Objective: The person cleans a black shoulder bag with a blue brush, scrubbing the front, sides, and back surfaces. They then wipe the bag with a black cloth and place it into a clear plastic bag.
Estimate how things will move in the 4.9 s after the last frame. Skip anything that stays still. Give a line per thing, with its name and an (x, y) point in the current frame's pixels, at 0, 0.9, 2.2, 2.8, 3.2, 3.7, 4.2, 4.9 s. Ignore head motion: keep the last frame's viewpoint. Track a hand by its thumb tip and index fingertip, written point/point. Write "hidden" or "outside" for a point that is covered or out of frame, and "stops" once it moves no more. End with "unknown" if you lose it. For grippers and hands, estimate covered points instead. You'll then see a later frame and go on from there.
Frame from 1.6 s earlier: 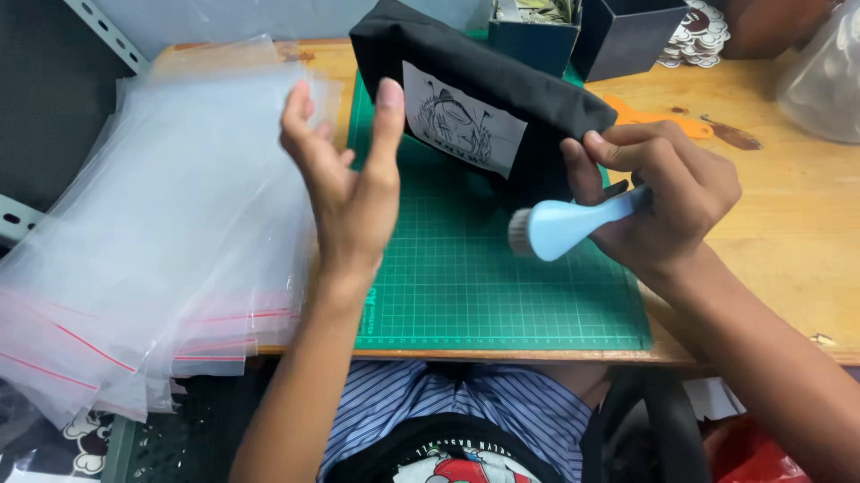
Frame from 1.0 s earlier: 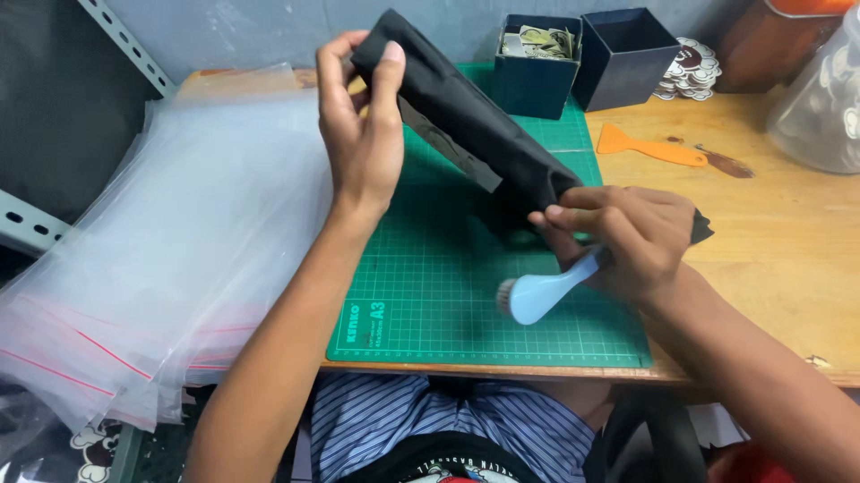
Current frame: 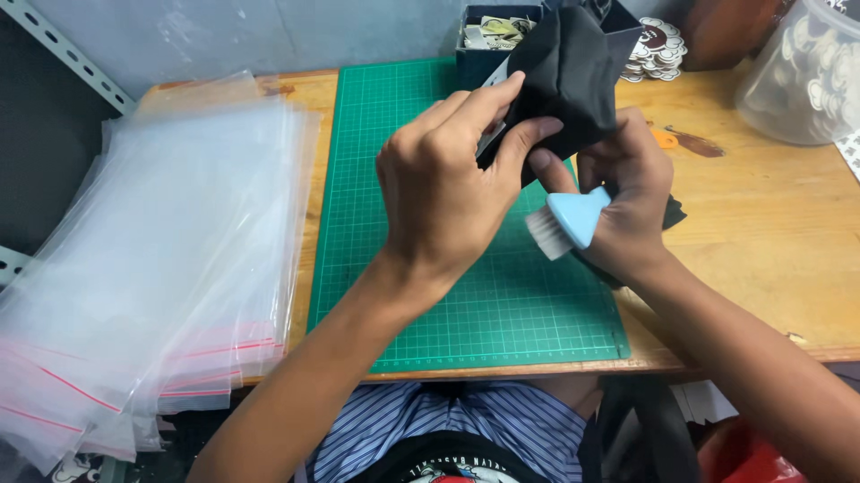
black bag with white printed patch: (551, 94) (544, 102) (490, 124) (462, 177) (456, 170) (465, 174) (480, 177) (469, 179)
light blue brush: (578, 215) (580, 201) (570, 138) (552, 135) (496, 184) (499, 195) (510, 176) (487, 204)
left hand: (544, 116)/(522, 81) (527, 154)/(506, 131) (453, 228)/(431, 196) (480, 259)/(447, 231) (448, 252)/(439, 239) (440, 243)/(435, 251) (446, 235)/(396, 221) (421, 223)/(381, 220)
right hand: (537, 153)/(582, 148) (542, 150)/(568, 132) (571, 133)/(597, 91) (543, 169)/(557, 142) (510, 194)/(499, 179) (494, 212)/(493, 183) (507, 193)/(507, 170) (484, 217)/(507, 202)

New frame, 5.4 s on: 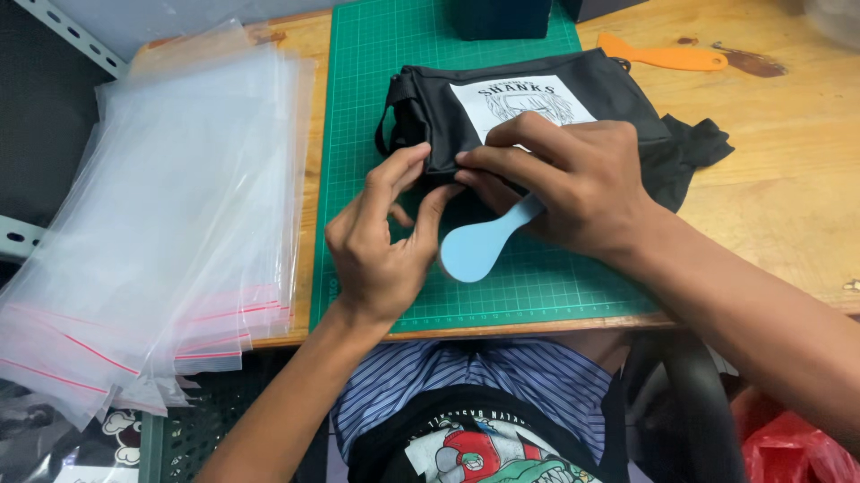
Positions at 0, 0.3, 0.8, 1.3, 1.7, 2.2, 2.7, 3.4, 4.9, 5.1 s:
black bag with white printed patch: (521, 118) (533, 122) (518, 124) (536, 130) (531, 138) (491, 133) (420, 130) (420, 140) (403, 146) (430, 149)
light blue brush: (490, 237) (495, 229) (492, 251) (498, 246) (520, 281) (513, 228) (455, 179) (568, 87) (583, 36) (622, 5)
left hand: (446, 183)/(422, 153) (456, 178)/(416, 142) (426, 184)/(413, 167) (459, 198)/(437, 171) (476, 212)/(466, 169) (415, 217)/(407, 202) (418, 223)/(397, 218) (420, 228)/(406, 242) (384, 228)/(390, 232) (379, 230)/(392, 233)
right hand: (464, 167)/(467, 153) (485, 145)/(496, 136) (484, 164)/(491, 156) (469, 170)/(472, 143) (485, 206)/(471, 180) (470, 187)/(512, 127) (485, 184)/(465, 166) (571, 98)/(577, 82) (583, 60)/(598, 39) (541, 122)/(590, 41)

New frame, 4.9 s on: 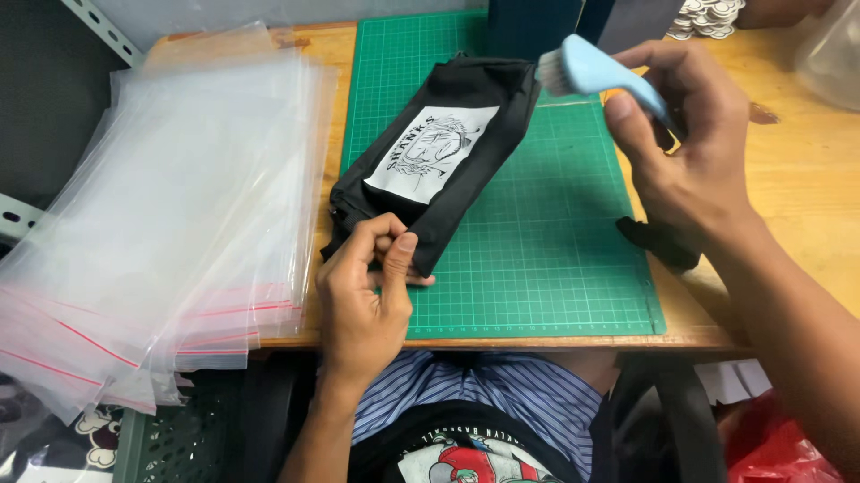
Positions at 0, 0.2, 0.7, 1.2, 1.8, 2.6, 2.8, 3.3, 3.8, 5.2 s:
black bag with white printed patch: (433, 158) (459, 164) (470, 171) (472, 160) (498, 118) (446, 142) (439, 146) (441, 134) (466, 117) (493, 99)
light blue brush: (607, 75) (645, 52) (634, 62) (667, 62) (701, 56) (669, 80) (674, 68) (642, 58) (652, 65) (481, 177)
left hand: (408, 235)/(410, 240) (404, 236)/(412, 241) (411, 240)/(420, 245) (394, 229)/(400, 232) (488, 156)/(473, 96) (574, 57)/(564, 71) (571, 58)/(563, 70) (581, 84)/(561, 78) (426, 181)/(412, 163) (444, 125)/(442, 135)
right hand: (607, 96)/(620, 79) (561, 149)/(612, 80) (540, 177)/(571, 82) (556, 136)/(632, 112) (567, 124)/(657, 116) (571, 119)/(588, 123) (570, 123)/(631, 135) (553, 141)/(621, 128) (576, 109)/(633, 101) (509, 183)/(514, 190)

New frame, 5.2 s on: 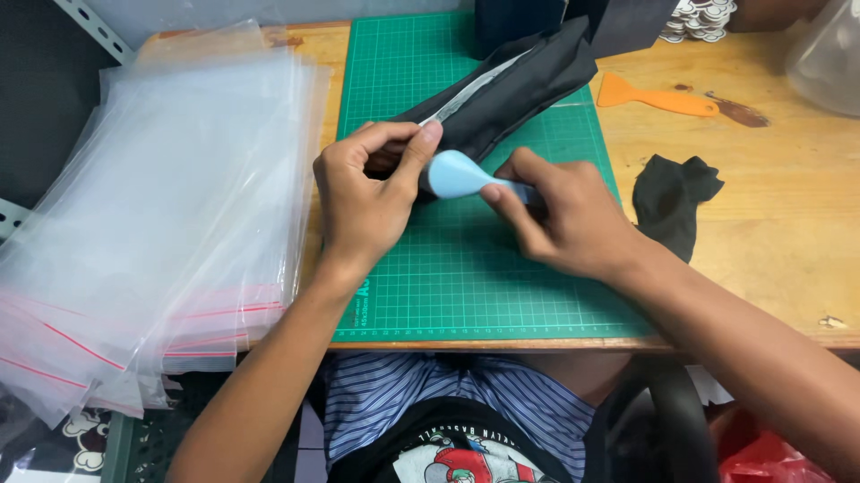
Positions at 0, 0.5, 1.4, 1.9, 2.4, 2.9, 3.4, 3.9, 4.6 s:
black bag with white printed patch: (484, 101) (483, 104) (496, 146) (474, 150) (442, 148) (451, 146) (448, 142) (445, 133) (427, 144)
light blue brush: (473, 178) (477, 198) (496, 253) (536, 207) (520, 195) (496, 192) (496, 254) (484, 300) (525, 141)
left hand: (435, 127)/(433, 136) (450, 132)/(441, 141) (445, 184)/(420, 146) (439, 234)/(404, 203) (397, 210)/(377, 226) (455, 260)/(395, 218) (427, 199)/(445, 154) (451, 200)/(481, 190) (465, 200)/(467, 209)
right hand: (501, 185)/(506, 192) (500, 196)/(506, 204) (505, 220)/(516, 221) (521, 243)/(528, 191) (530, 212)/(539, 195) (503, 216)/(515, 198) (516, 207)/(507, 204) (505, 236)/(529, 246) (496, 211)/(558, 165)

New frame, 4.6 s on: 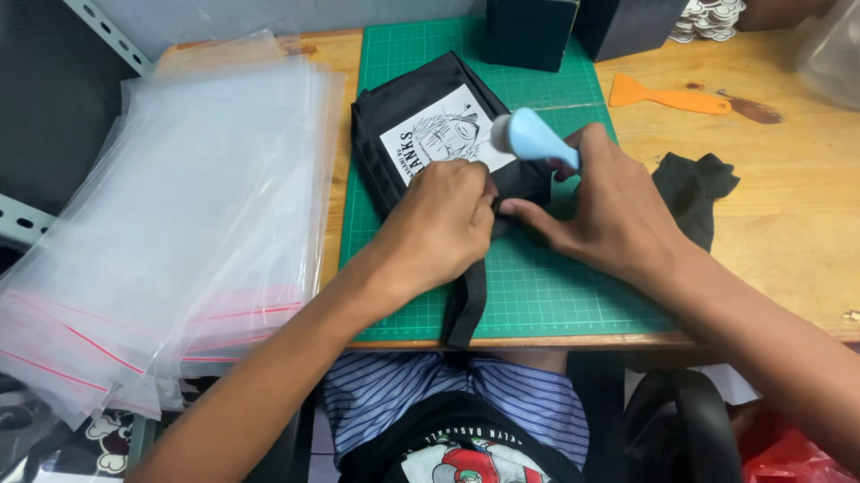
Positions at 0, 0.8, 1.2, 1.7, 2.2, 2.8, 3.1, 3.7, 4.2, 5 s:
black bag with white printed patch: (443, 145) (477, 111) (474, 112) (495, 102) (440, 122) (429, 130) (422, 121) (421, 110) (440, 109) (443, 109)
light blue brush: (540, 141) (650, 68) (647, 80) (690, 71) (543, 142) (512, 175) (539, 155) (510, 183) (548, 137) (493, 193)
left hand: (481, 200)/(483, 209) (491, 191)/(466, 172) (471, 180)/(455, 184) (478, 209)/(456, 177) (463, 201)/(456, 187) (457, 210)/(455, 207) (457, 200)/(448, 198) (426, 176)/(448, 186) (412, 165)/(432, 193) (419, 163)/(430, 194)
right hand: (512, 210)/(573, 163) (555, 157)/(614, 123) (552, 162)/(621, 136) (583, 128)/(655, 120) (572, 147)/(600, 173) (530, 173)/(558, 193) (558, 162)/(571, 178) (525, 190)/(539, 184) (550, 157)/(580, 152) (504, 209)/(533, 194)

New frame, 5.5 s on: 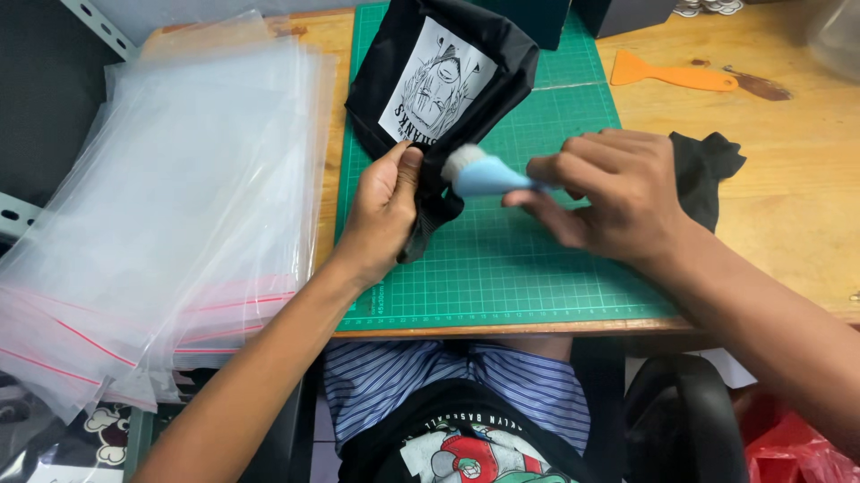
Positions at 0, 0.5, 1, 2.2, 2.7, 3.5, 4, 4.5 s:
black bag with white printed patch: (441, 86) (466, 104) (474, 99) (477, 94) (474, 87) (488, 109) (493, 124) (493, 120)
light blue brush: (497, 177) (638, 51) (645, 56) (614, 82) (634, 88) (599, 92) (621, 49) (639, 41)
left hand: (418, 147)/(438, 173) (470, 176)/(463, 174) (542, 135)/(534, 134) (546, 133)/(556, 107) (540, 125)/(552, 118) (552, 174)/(560, 201) (551, 200)/(547, 204) (539, 208)/(539, 197)
right hand: (510, 189)/(543, 174) (558, 129)/(609, 115) (561, 131)/(614, 119) (535, 164)/(598, 137) (531, 165)/(600, 92) (581, 141)/(579, 116) (588, 119)/(604, 93) (571, 125)/(613, 109)

